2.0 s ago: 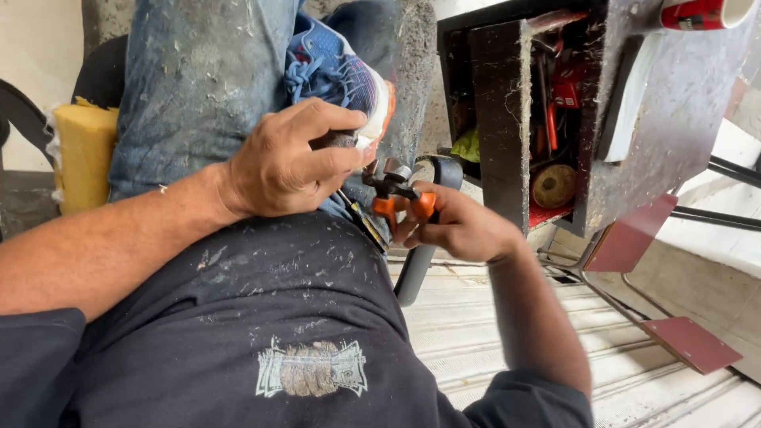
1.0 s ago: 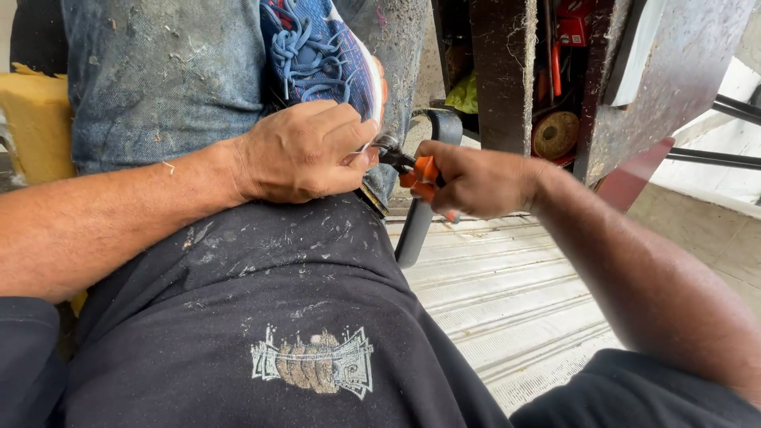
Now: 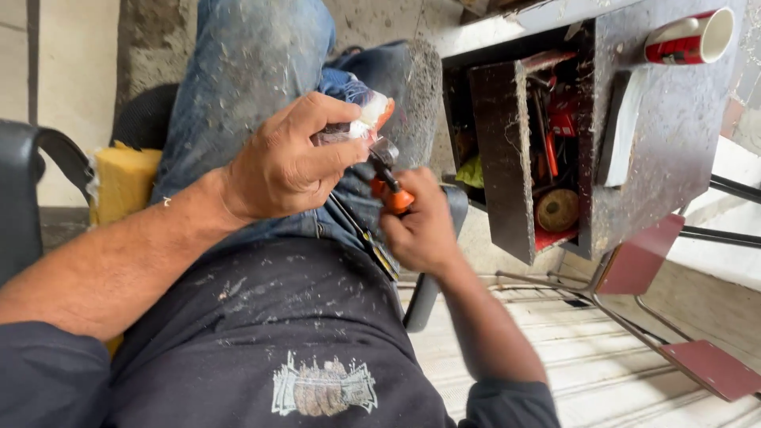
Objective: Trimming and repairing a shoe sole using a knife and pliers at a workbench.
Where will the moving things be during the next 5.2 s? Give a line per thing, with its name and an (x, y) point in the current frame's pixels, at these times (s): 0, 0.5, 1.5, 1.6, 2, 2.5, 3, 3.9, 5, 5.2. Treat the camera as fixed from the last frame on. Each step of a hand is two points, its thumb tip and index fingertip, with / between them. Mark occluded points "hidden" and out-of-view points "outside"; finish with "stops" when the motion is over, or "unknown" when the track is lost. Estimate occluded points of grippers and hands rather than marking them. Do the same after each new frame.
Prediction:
blue sneaker with orange sole: (354, 101) (360, 131) (347, 84) (359, 98) (357, 116) (362, 120) (336, 90) (378, 95) (380, 85) (373, 88)
orange-handled pliers: (389, 184) (426, 208) (381, 149) (403, 164) (427, 194) (426, 202) (372, 184) (437, 173) (472, 166) (472, 161)
left hand: (347, 142)/(364, 152) (375, 191)/(378, 200) (348, 131)/(339, 98) (357, 144)/(360, 128) (366, 174)/(376, 174) (374, 181)/(372, 183) (348, 120)/(310, 118) (392, 137)/(314, 157) (462, 110)/(414, 139) (462, 113)/(418, 141)
right hand: (387, 208)/(388, 204) (453, 238)/(424, 224) (376, 183)/(382, 176) (403, 201)/(402, 187) (447, 228)/(429, 214) (446, 234)/(425, 215) (384, 211)/(371, 195) (454, 193)/(434, 168) (499, 203)/(471, 183) (493, 195)/(479, 174)

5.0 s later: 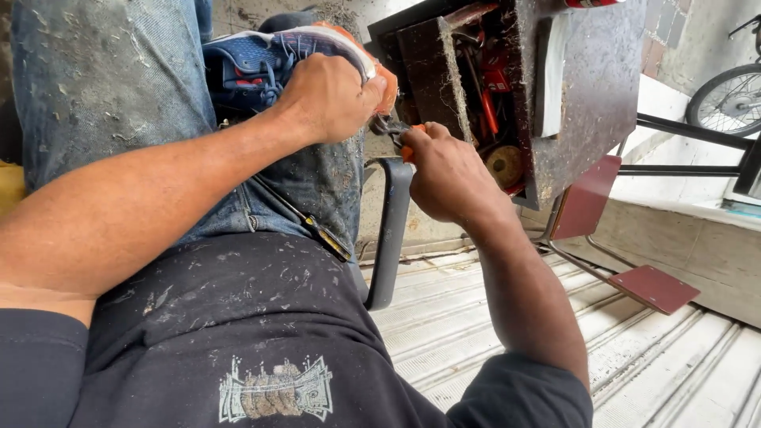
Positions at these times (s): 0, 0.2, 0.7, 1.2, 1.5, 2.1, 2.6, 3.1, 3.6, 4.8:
blue sneaker with orange sole: (291, 59) (286, 63) (300, 66) (278, 93) (297, 97) (291, 106) (293, 107) (274, 99) (253, 83) (293, 98)
orange-handled pliers: (402, 136) (400, 130) (361, 153) (329, 176) (398, 177) (395, 157) (388, 170) (350, 178) (322, 138) hidden
left hand: (384, 77)/(340, 114) (385, 81)/(345, 117) (323, 85)/(285, 135) (287, 113)/(244, 132) (333, 158)/(279, 157) (353, 176)/(320, 171) (358, 176)/(326, 170) (314, 156)/(269, 175) (268, 116)/(247, 148) (323, 144)/(300, 176)
right hand: (433, 170)/(404, 153) (426, 163)/(411, 143) (364, 162)/(362, 148) (329, 182)/(322, 174) (416, 199)/(399, 187) (434, 175)/(405, 179) (430, 192)/(403, 183) (357, 190)/(357, 174) (314, 164)/(311, 159) (540, 145)/(554, 139)

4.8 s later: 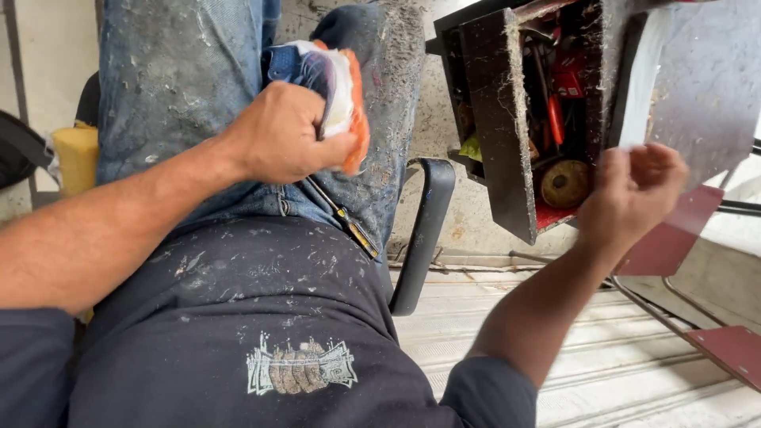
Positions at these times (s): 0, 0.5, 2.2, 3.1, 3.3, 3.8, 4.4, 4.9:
blue sneaker with orange sole: (327, 86) (345, 62) (295, 54) (309, 88) (321, 87) (301, 86) (315, 89) (315, 83)
wooden-handled knife: hidden hidden hidden (708, 153) (494, 156) (348, 141) (349, 146) (407, 104)
left hand: (354, 136)/(325, 167) (372, 97)/(341, 132) outside (303, 89)/(288, 127) (336, 121)/(310, 146) (333, 124)/(310, 151) (330, 124)/(307, 148) (338, 105)/(303, 130)
right hand: (610, 162)/(629, 156) (417, 93)/(398, 116) (644, 126)/(643, 108) (743, 151)/(730, 136) (489, 180)/(512, 153) (360, 165)/(351, 138) (355, 169)/(349, 146) (347, 113)/(377, 122)

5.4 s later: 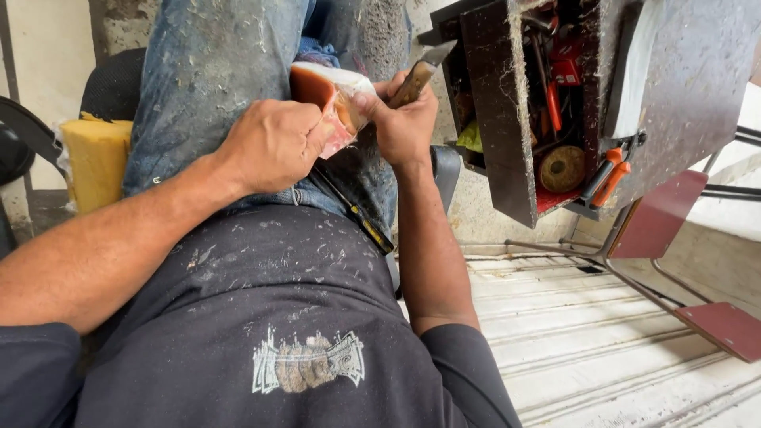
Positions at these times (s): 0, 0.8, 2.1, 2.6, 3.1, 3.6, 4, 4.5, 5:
blue sneaker with orange sole: (333, 88) (325, 77) (356, 46) (343, 63) (350, 69) (348, 82) (324, 98) (306, 113) (310, 111)
wooden-handled knife: (416, 78) (360, 119) (456, 44) (424, 65) (370, 110) (423, 96) (386, 134) (380, 139) (398, 135)
left hand: (328, 122)/(297, 145) (334, 115)/(307, 136) (350, 66)/(317, 116) (342, 84)/(340, 108) (345, 90)/(348, 115) (364, 126)/(332, 139) (363, 139)/(289, 89) (307, 159)/(264, 134) (304, 137)/(266, 148)
right hand: (356, 93)/(389, 97) (362, 146)/(364, 103) (377, 54)/(421, 72) (381, 72)/(404, 71) (378, 149)/(376, 108) (357, 114)/(385, 95) (324, 149)/(370, 148) (314, 172)/(364, 162) (324, 152)/(374, 152)

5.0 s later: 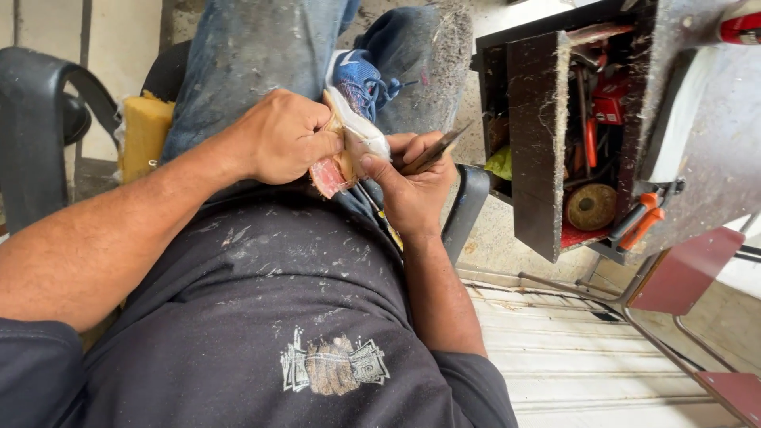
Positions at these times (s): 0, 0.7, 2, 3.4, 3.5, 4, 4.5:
blue sneaker with orange sole: (354, 117) (422, 78) (432, 94) (422, 90) (422, 88) (422, 90) (470, 63)
wooden-handled knife: (435, 150) (541, 132) (468, 171) (467, 136) (460, 130) (455, 160) (564, 81)
left hand: (345, 140)/(308, 146) (450, 119)/(412, 120) (447, 119)/(409, 112) (413, 138)/(414, 136) (411, 139)/(407, 139) (411, 138)/(403, 138) (474, 185)/(436, 87)
right hand: (362, 157)/(409, 163) (482, 133)/(499, 129) (469, 194)/(475, 178) (473, 159)/(483, 144) (462, 150)/(475, 136) (451, 179)/(454, 157) (479, 91)/(508, 118)

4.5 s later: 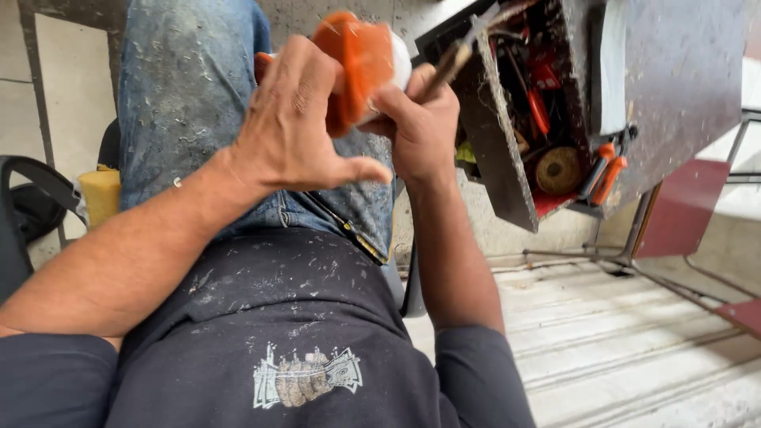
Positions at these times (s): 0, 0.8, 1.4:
blue sneaker with orange sole: (354, 69) (363, 54) (286, 59)
wooden-handled knife: (449, 64) (458, 35) (378, 59)
left hand: (385, 179)/(330, 97) (356, 66)/(346, 105) (273, 66)/(266, 107)
right hand: (378, 91)/(410, 110) (388, 58)/(424, 75) (302, 71)/(355, 96)

